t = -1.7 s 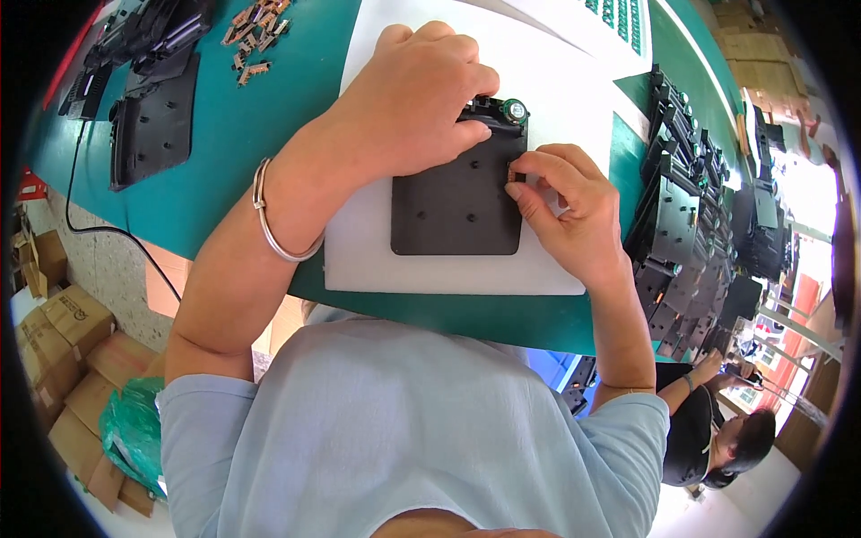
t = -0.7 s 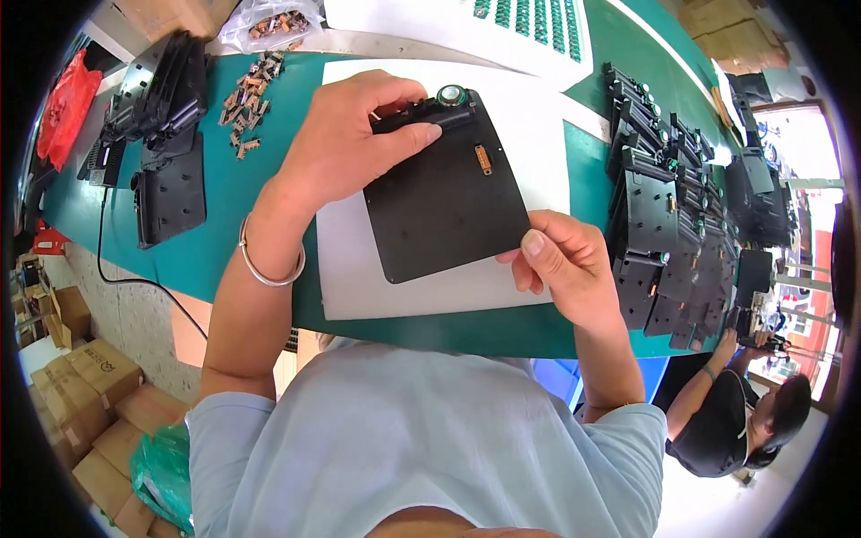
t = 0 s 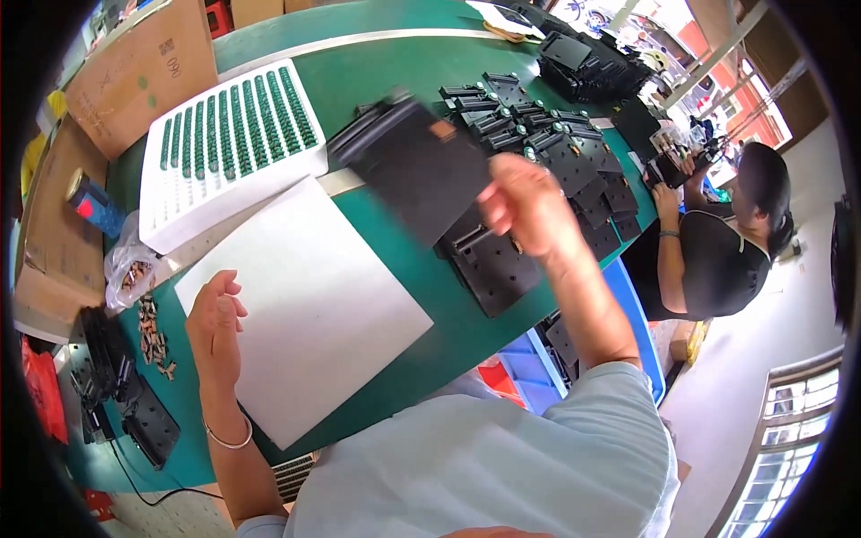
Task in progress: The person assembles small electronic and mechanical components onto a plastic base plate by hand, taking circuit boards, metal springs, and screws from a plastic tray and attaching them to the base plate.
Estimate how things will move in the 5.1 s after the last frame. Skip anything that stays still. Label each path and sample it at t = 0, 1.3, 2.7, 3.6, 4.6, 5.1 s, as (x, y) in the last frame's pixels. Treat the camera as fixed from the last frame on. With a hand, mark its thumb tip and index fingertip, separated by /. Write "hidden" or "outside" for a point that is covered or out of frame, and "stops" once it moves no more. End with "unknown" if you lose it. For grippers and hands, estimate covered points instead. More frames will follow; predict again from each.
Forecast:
black plastic base plate: (149, 424) (149, 424) (153, 412) (166, 483) (294, 320) (287, 320)
left hand: (230, 295)/(232, 276) (273, 284)/(265, 276) (301, 274)/(295, 277) (297, 283)/(291, 281) (272, 293)/(259, 276) (268, 301)/(254, 285)
right hand: (497, 166)/(485, 182) (610, 106)/(605, 108) (179, 453)/(148, 441) (144, 494)/(129, 477) (320, 234)/(314, 227) (324, 231)/(312, 228)

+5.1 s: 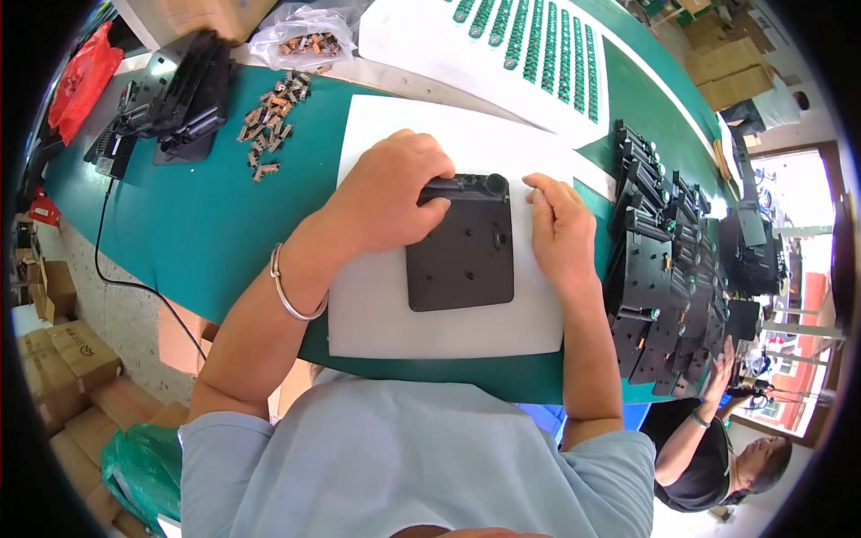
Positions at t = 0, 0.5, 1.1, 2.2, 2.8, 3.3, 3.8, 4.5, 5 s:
black plastic base plate: (460, 245) (435, 254) stops
clear plastic bag of components: (307, 36) (307, 36) (328, 35) (306, 56) (281, 55) (281, 55) (281, 55) (328, 45) (326, 46)
left hand: (440, 203)/(443, 178) (474, 210)/(469, 188) (481, 207)/(473, 187) (486, 205)/(476, 182) (483, 205)/(472, 186) (482, 198)/(488, 143) (487, 202)/(491, 161) (394, 111)/(371, 99) (388, 113)/(343, 83)
right hand: (540, 195)/(531, 182) (527, 162)/(523, 145) outside (328, 6)/(333, 6) (336, 14)/(338, 8) (348, 115)/(344, 112) (334, 102)/(324, 96) (307, 13)/outside (308, 14)/(318, 16)

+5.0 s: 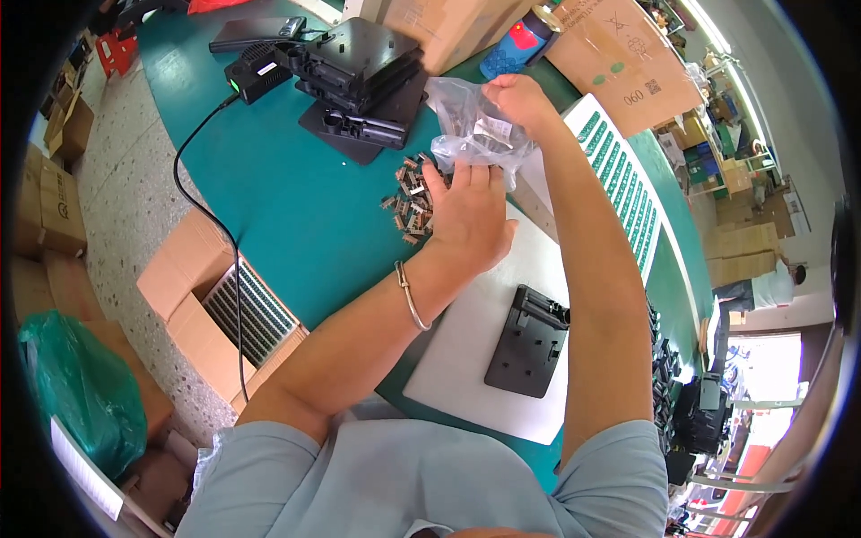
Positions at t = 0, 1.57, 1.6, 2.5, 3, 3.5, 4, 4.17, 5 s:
left hand: (509, 220)/(490, 175) (504, 204)/(493, 187) (508, 204)/(498, 189) (518, 318)/(541, 294) (516, 312)/(539, 295) (519, 314)/(536, 294) (521, 317)/(535, 296) (524, 320)/(538, 299) (524, 325)/(540, 302)
right hand: (478, 88)/(482, 94) (560, 338)/(562, 324) (558, 359)/(560, 346) (534, 409)/(539, 400) (521, 398)/(527, 385) (554, 403)/(562, 391) (590, 168)/(585, 168) (574, 139)/(571, 131) (571, 135)/(569, 129)

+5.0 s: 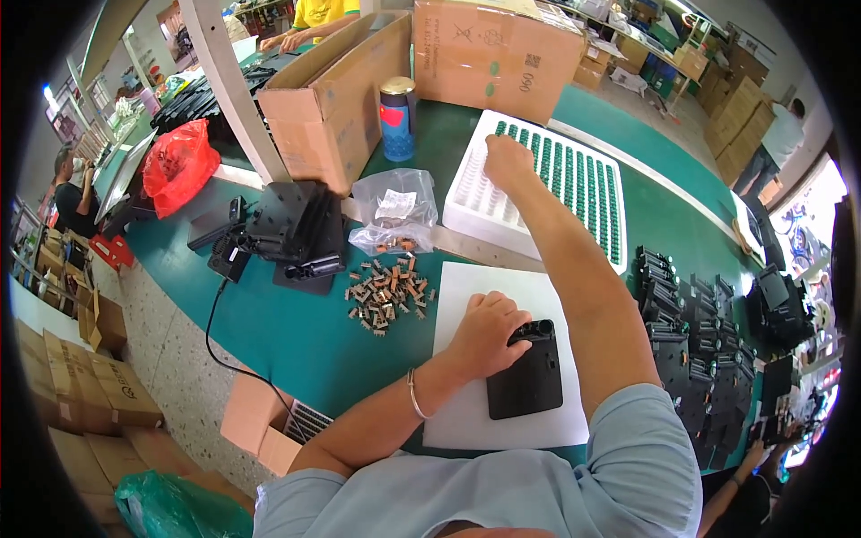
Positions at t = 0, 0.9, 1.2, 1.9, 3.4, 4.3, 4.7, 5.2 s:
small round green circuit board: hidden (569, 238) (572, 264) (576, 321) (541, 324) stops
left hand: (525, 348)/(528, 322) (514, 346)/(521, 320) stops
right hand: (494, 157)/(491, 151) (571, 243)/(569, 232) (578, 322)/(579, 318) (583, 327)/(579, 312) (548, 330)/(551, 319) stops

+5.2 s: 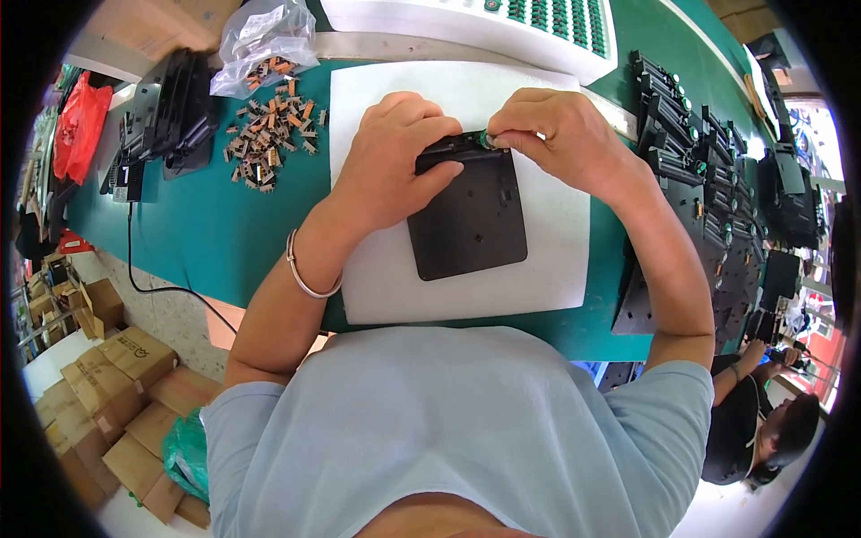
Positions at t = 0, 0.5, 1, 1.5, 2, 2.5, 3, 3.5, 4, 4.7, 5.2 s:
left hand: (451, 167)/(456, 135) (447, 167)/(450, 135) (451, 164)/(456, 132) (449, 167)/(454, 134) (441, 176)/(447, 140) (438, 181)/(447, 143) (440, 178)/(450, 141) (456, 172)/(459, 138) (470, 161)/(470, 130) stops
right hand: (503, 137)/(505, 132) (519, 244)/(524, 237) (471, 425)/(480, 420) (602, 365)/(608, 347) (607, 242)/(614, 223) (596, 231)/(599, 209) (591, 225)/(600, 208) (528, 39)/(529, 36) outside (440, 23)/(443, 10) (442, 26)/(432, 6)

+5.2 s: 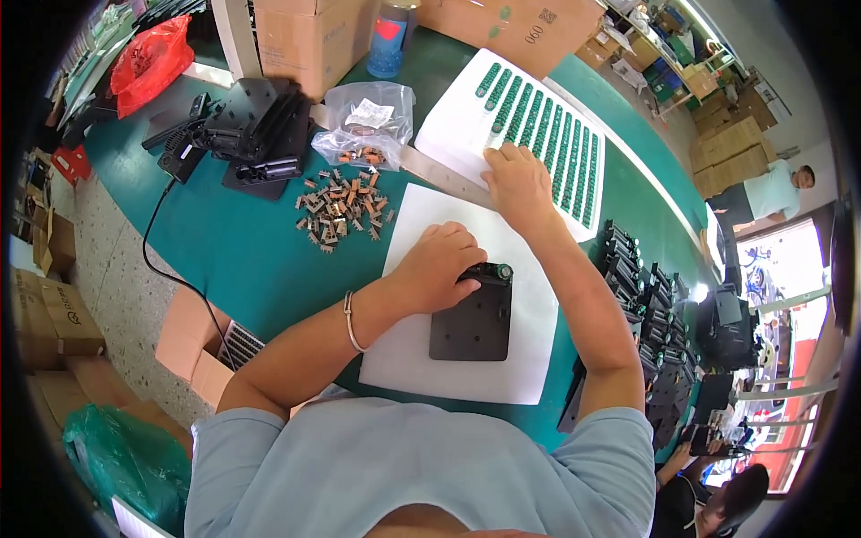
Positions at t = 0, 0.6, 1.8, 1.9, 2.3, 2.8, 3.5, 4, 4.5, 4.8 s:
small copper and black component: hidden hidden hidden hidden (392, 215) (397, 214) (446, 248) (518, 288) (518, 316) (506, 312)
left hand: (473, 285)/(481, 263) (474, 287)/(484, 262) (464, 276)/(473, 254) (464, 278)/(475, 257) (478, 280)/(489, 255) (484, 276)/(494, 250) (482, 275)/(494, 261) (469, 284)/(483, 258) stops
right hand: (486, 177)/(486, 159) (428, 139)/(427, 131) (537, 318)/(534, 309) (536, 311)/(535, 302) (443, 218)/(441, 210) (400, 221)/(408, 204) (451, 266)/(449, 236) (517, 299)/(518, 269) (517, 322)/(522, 312) (505, 322)/(506, 307)

